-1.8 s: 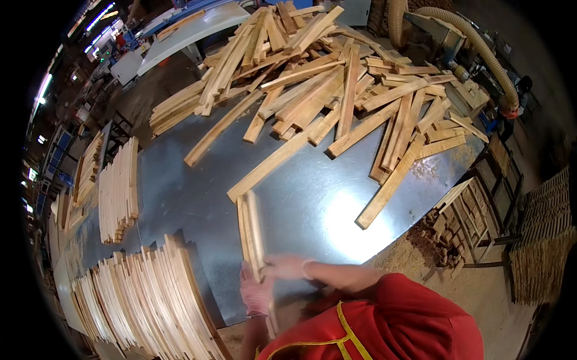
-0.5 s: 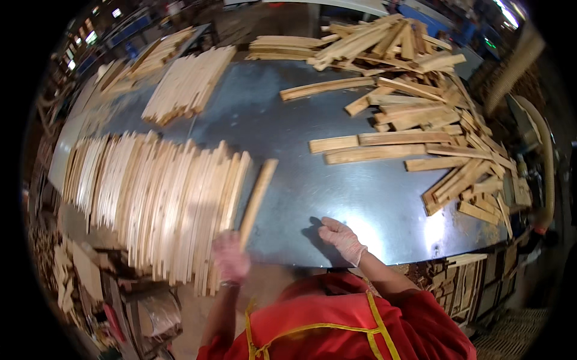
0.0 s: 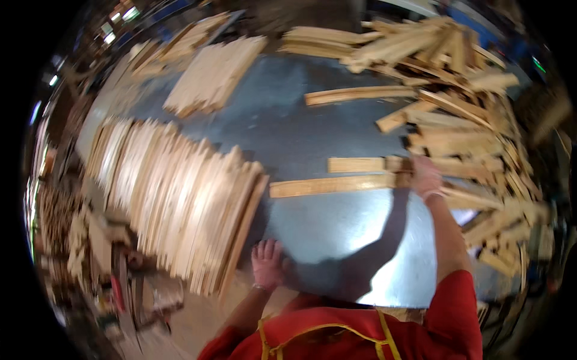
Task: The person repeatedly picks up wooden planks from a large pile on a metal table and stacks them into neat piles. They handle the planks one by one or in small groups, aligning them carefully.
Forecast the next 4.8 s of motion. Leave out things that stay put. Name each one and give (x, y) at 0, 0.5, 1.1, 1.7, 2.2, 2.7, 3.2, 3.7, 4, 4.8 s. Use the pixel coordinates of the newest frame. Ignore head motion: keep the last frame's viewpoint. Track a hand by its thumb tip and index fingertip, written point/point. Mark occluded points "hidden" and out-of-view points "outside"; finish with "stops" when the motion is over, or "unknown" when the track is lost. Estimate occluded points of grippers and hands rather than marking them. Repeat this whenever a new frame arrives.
golden wooden plank: (244, 234) (244, 234) (259, 217) (257, 224) (257, 224) (257, 224) hidden hidden hidden hidden
long wooden plank: (352, 184) (322, 182) (330, 158) (286, 225) (241, 231) (226, 239) (202, 254) (202, 254) hidden hidden
wide yellow-brown plank: (442, 166) (356, 193) (364, 165) (286, 221) (242, 226) (235, 244) (256, 224) (278, 222) (276, 222) (227, 231)
left hand: (289, 261)/(280, 243) (295, 261)/(284, 242) (245, 262)/(238, 241) (282, 261)/(276, 239) (243, 279)/(237, 271) (223, 285)/(229, 283) (206, 303)/(214, 300) (165, 259)/(172, 261) (176, 250)/(183, 256) (174, 248)/(183, 252)
right hand: (414, 172)/(413, 160) (350, 198)/(338, 172) (376, 182)/(373, 152) (293, 210)/(297, 206) (253, 225)/(258, 218) (251, 235)/(263, 217) (257, 232)/(266, 222) (279, 247)/(285, 232) (277, 247)/(284, 231) (224, 270)/(235, 246)

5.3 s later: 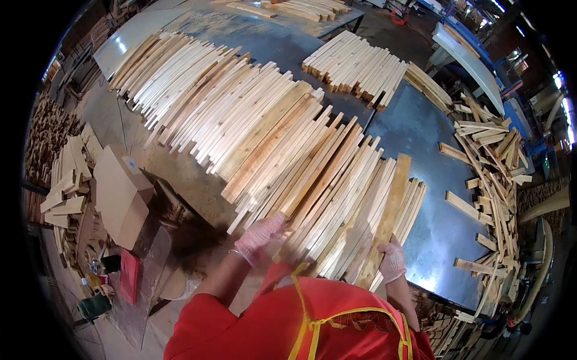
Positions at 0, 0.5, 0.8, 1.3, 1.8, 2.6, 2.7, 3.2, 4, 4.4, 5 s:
wide yellow-brown plank: (388, 219) (379, 214) (364, 201) (365, 204) (373, 200) (376, 199) (375, 199) (375, 197) (382, 197) (382, 197) (371, 203)
orange-tinted wooden plank: (307, 175) (337, 173) (352, 202) (356, 203) (365, 196) (371, 195) (370, 196) (371, 195) (376, 195) (376, 196) (366, 200)
tan wooden plank: hidden (295, 186) (295, 186) (295, 186) (316, 162) (348, 165) (364, 191) (370, 188) (375, 188) (379, 189) (373, 197)
left hand: (285, 216)/(285, 223) (326, 234)/(313, 209) (336, 265)/(337, 238) (257, 251)/(255, 250) (270, 214)/(270, 210) (326, 214)/(316, 182) (338, 236)/(328, 211) (340, 236)/(340, 228) (301, 211)/(289, 193) (305, 204)/(298, 204) (287, 267)/(282, 263)
right hand: (381, 249)/(380, 229) (375, 231)/(379, 212) (351, 221)/(377, 199) (348, 223)/(374, 201) (345, 224)/(371, 204) (343, 219)/(368, 202) (346, 215)/(366, 201) (342, 218)/(367, 200) (351, 223)/(379, 200) (349, 222)/(377, 200) (394, 235)/(402, 238)

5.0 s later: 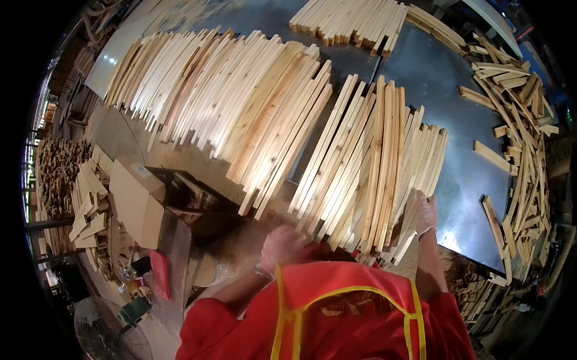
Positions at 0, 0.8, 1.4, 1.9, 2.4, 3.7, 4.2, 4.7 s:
tan wooden plank: (376, 162) (376, 162) (332, 142) (459, 207) (546, 119) hidden hidden (542, 99)
small bundle of pale planks: hidden hidden hidden hidden hidden (487, 183) (453, 186) (390, 169)
left hand: (305, 241)/(300, 237) (293, 214)/(295, 212) (297, 168)/(294, 159) (417, 231)/(412, 224) (542, 162)/(541, 155) (476, 213)/(473, 199) (443, 235)/(435, 215) (385, 207)/(386, 184)
right hand: (420, 192)/(430, 195) (396, 193)/(410, 183) (394, 200)/(402, 190) (438, 262)/(438, 255) (446, 275)/(444, 271) (497, 238)/(499, 231) (447, 210)/(438, 201) (510, 199)/(513, 196)

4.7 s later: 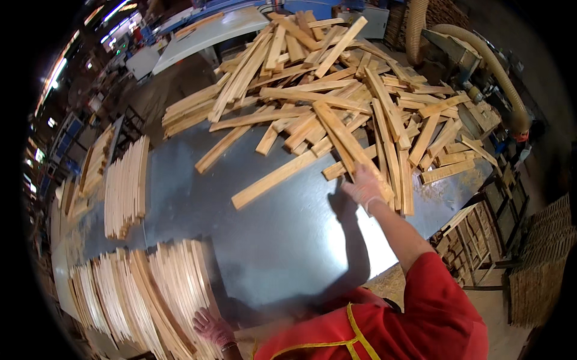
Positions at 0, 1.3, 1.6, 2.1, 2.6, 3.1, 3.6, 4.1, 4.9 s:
broad light wooden plank: (354, 151) (212, 293) (214, 295) (214, 295) (214, 295) hidden hidden hidden hidden
pair of pale planks: (389, 153) (306, 228) (262, 255) (253, 247) (251, 262) (246, 265) (209, 274) (210, 286) (210, 286)
pair of tan planks: hidden hidden hidden (372, 177) (329, 218) (257, 260) (220, 274) (222, 285) (222, 285)
thin pale plank: hidden hidden hidden hidden hidden hidden (433, 162) (413, 174) (245, 260)
left hand: (221, 318)/(201, 307) (235, 318)/(217, 308) (269, 288)/(255, 281) (270, 283)/(256, 279) (267, 294)/(258, 291) (271, 277)/(248, 264) (227, 300)/(211, 291) (328, 282)/(315, 259) (258, 296)/(244, 284)
right hand: (342, 184)/(350, 170) (328, 268)/(337, 237) (281, 298)/(287, 273) (378, 165)/(397, 158) (324, 242)/(339, 213) (285, 313)/(287, 297) (405, 184)/(406, 178) (404, 177)/(413, 162) (310, 258)/(305, 247)

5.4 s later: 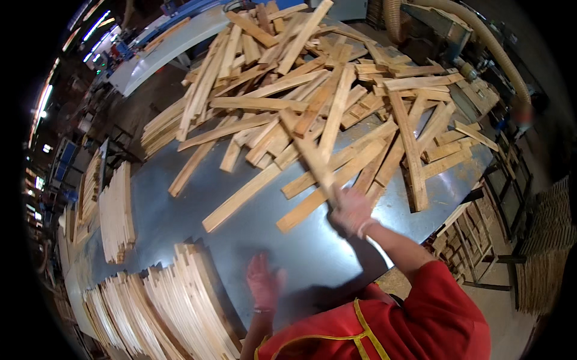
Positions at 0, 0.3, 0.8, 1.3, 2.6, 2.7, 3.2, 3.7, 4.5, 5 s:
flat light wooden plank: (313, 160) (306, 188) (284, 237) (228, 286) (207, 300) (207, 300) (207, 300) hidden hidden hidden
brownish wooden plank: (408, 148) (405, 134) (310, 236) (238, 287) (216, 298) (216, 298) (216, 298) hidden hidden hidden
wide beige plank: (424, 82) (424, 82) (424, 82) (424, 82) (309, 225) (285, 263) (216, 326) (219, 315) hidden hidden
wide tan plank: hidden hidden hidden hidden (367, 197) (357, 207) (260, 283) (227, 297) hidden hidden
bundle of several wooden planks: hidden hidden hidden hidden hidden hidden (357, 164) (357, 164) (370, 152) (337, 215)
left hand: (282, 273)/(261, 255) (318, 251)/(299, 231) (300, 294)/(301, 269) (246, 329)/(229, 324) (299, 269)/(290, 246) (293, 295)/(288, 274) (286, 341)/(276, 329) (281, 284)/(260, 267) (338, 187)/(329, 168) (335, 275)/(330, 249)
right hand: (338, 209)/(338, 192) (392, 153)/(406, 142) (305, 266)/(305, 252) (301, 277)/(303, 264) (346, 242)/(346, 236) (335, 255)/(333, 248) (275, 326)/(276, 315) (263, 279)/(260, 272) (373, 170)/(390, 159) (337, 248)/(332, 238)

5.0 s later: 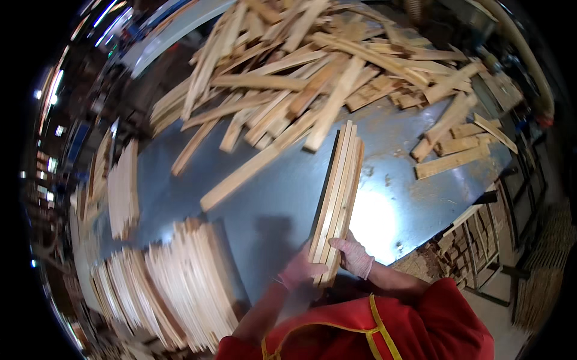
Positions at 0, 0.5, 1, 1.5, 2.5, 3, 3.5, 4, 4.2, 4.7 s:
bundle of several wooden planks: (336, 203) (265, 260) (231, 277) (231, 277) (231, 277) (231, 277) hidden hidden hidden hidden
smooth cream wooden plank: (334, 103) (334, 103) (334, 103) (315, 166) (262, 255) (237, 270) (231, 266) stops
pair of light wooden planks: (446, 124) (446, 124) (446, 124) (446, 124) (279, 249) (247, 264) (241, 265) stops
reddish wooden plank: (316, 85) (316, 85) (316, 85) (316, 85) (316, 85) (316, 85) (309, 96) (298, 193) (295, 191) (266, 233)
long yellowish plank: (371, 58) (371, 58) (371, 58) (371, 58) (371, 58) (371, 58) (371, 58) (371, 58) (341, 87) (291, 174)
left hand: (326, 266)/(326, 238) (286, 320)/(274, 307) (284, 295)/(261, 281) (305, 254)/(283, 229) (295, 292)/(293, 276) (270, 288)/(242, 277) (263, 291)/(248, 279) (308, 261)/(289, 243) (299, 264)/(282, 247) (296, 292)/(288, 279)
right hand: (332, 239)/(330, 226) (275, 300)/(283, 273) (301, 164)/(313, 159) (323, 203)/(325, 188) (294, 292)/(304, 264) (263, 268)/(263, 261) (296, 139)/(294, 141) (308, 150)/(310, 146) (323, 92)/(332, 75) (306, 200)/(305, 174)

